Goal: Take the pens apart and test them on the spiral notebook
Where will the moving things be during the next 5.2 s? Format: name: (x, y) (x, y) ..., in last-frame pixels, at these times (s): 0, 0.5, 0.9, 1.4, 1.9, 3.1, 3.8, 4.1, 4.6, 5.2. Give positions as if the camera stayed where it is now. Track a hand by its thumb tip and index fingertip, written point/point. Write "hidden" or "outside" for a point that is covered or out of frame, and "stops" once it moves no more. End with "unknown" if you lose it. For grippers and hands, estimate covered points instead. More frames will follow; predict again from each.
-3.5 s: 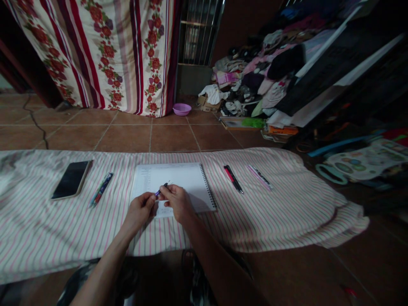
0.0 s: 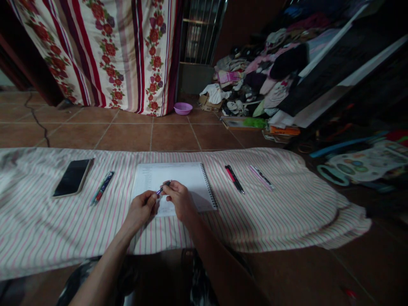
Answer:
small silver pen tip: hidden hidden hidden hidden hidden hidden (185, 188) (191, 182) (199, 180) (198, 180)
left hand: (159, 195)/(158, 200) (159, 195)/(158, 200) (159, 193)/(159, 199) (162, 194)/(160, 191) (162, 194)/(160, 193) (169, 194)/(166, 194) (163, 191)/(162, 193) (162, 191)/(161, 194) (165, 193)/(162, 195) (165, 193)/(163, 195)
right hand: (163, 187)/(164, 186) (162, 186)/(164, 190) (166, 182)/(167, 185) (164, 185)/(163, 182) (164, 185)/(163, 182) (165, 189)/(161, 191) (182, 188)/(181, 185) (189, 183)/(187, 182) (197, 181)/(195, 179) (194, 178)/(192, 177)

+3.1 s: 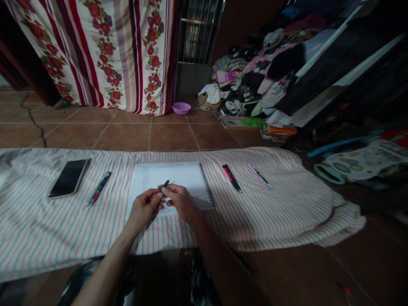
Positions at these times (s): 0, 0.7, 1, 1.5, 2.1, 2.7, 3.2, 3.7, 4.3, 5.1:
black pen grip section: (165, 184) (160, 183) (160, 184) (161, 185) (162, 186) (166, 189) (169, 190) (173, 185) (177, 183) (181, 181)
small silver pen tip: hidden (183, 187) (189, 182) (196, 179) stops
right hand: (162, 188)/(158, 191) (180, 188)/(179, 185) (187, 182)/(184, 182) (195, 181)/(192, 178) (192, 178)/(189, 177) (169, 185)/(169, 189) (173, 184)/(173, 189) (177, 181)/(176, 185) (183, 178)/(181, 183) (187, 177)/(185, 182)

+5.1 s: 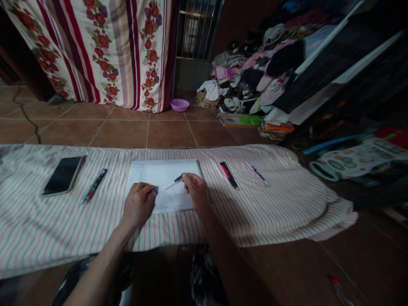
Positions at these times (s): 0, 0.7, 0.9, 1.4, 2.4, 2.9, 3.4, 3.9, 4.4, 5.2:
purple pen barrel: (152, 191) (152, 189) (153, 189) (148, 190) (137, 193) stops
black pen grip section: (178, 178) (179, 179) (179, 180) (178, 180) (164, 184) (165, 185) (166, 184) (167, 183) (169, 182) (180, 186)
thin white ink refill: (170, 186) (170, 187) (170, 187) (169, 187) (159, 189) (160, 189) (161, 188) (161, 188) (163, 188) (170, 192)
left hand: (155, 192)/(158, 189) (152, 192)/(155, 187) (152, 192)/(155, 187) (155, 190)/(156, 186) (161, 190)/(161, 188) (161, 190)/(162, 188) (160, 189)/(161, 190) (159, 189)/(161, 190) (160, 190)/(161, 190) (165, 194)/(166, 196)
right hand: (184, 174)/(182, 180) (184, 175)/(183, 180) (184, 176)/(183, 180) (183, 176)/(181, 181) (169, 182)/(166, 182) (171, 181)/(168, 181) (171, 180)/(168, 181) (172, 179)/(170, 180) (174, 179)/(171, 179) (185, 184)/(182, 183)

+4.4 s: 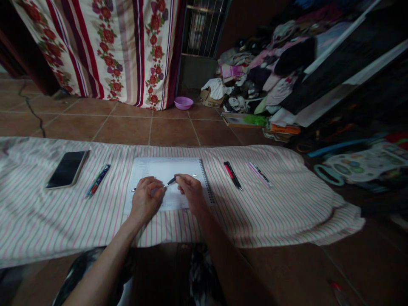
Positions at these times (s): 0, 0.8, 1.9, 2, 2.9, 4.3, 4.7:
black pen grip section: (172, 180) (184, 184) (189, 184) stops
thin white ink refill: (166, 185) (172, 190) (174, 189) (169, 190) stops
left hand: (162, 188)/(163, 188) (168, 191)/(169, 193) (166, 192)/(167, 193) (166, 193)/(167, 193) (166, 192)/(167, 192) (165, 191)/(166, 194) (164, 193)/(166, 196)
right hand: (177, 177)/(174, 177) (189, 182)/(185, 181) (194, 185)/(193, 183) (194, 186)/(193, 183) (193, 188)/(192, 182) (178, 189)/(177, 189) (175, 188)/(176, 188)

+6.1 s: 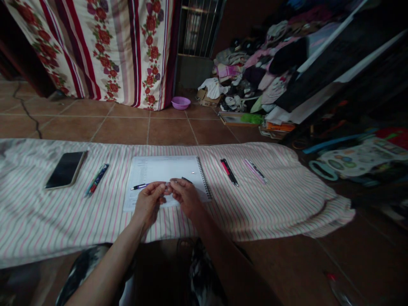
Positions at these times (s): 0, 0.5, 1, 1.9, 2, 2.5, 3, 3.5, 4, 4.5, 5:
thin white ink refill: (166, 183) (164, 184) (164, 184) (164, 184) (164, 184) (163, 185) (163, 184) (158, 182) (158, 182) (159, 182) (161, 184)

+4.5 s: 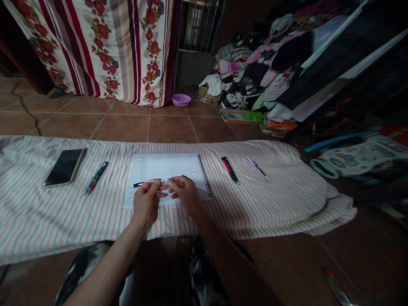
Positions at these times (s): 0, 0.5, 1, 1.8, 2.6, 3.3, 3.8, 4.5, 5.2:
thin white ink refill: (159, 179) (161, 181) (163, 181) (163, 182) (163, 182) (164, 182) (164, 183) (168, 188) (161, 189)
left hand: (162, 181)/(160, 182) (164, 182)/(161, 183) (164, 182)/(161, 184) (165, 183)/(163, 187) (163, 182)/(161, 186) (163, 181)/(160, 186) (163, 181)/(160, 186) (161, 193)/(167, 188) (152, 194)/(156, 194)
right hand: (168, 182)/(168, 182) (167, 183)/(167, 182) (168, 185)/(167, 182) (166, 185)/(166, 185) (166, 185)/(165, 183) (166, 186)/(164, 183) (167, 185)/(164, 184) (167, 188)/(164, 189) (161, 192)/(157, 191)

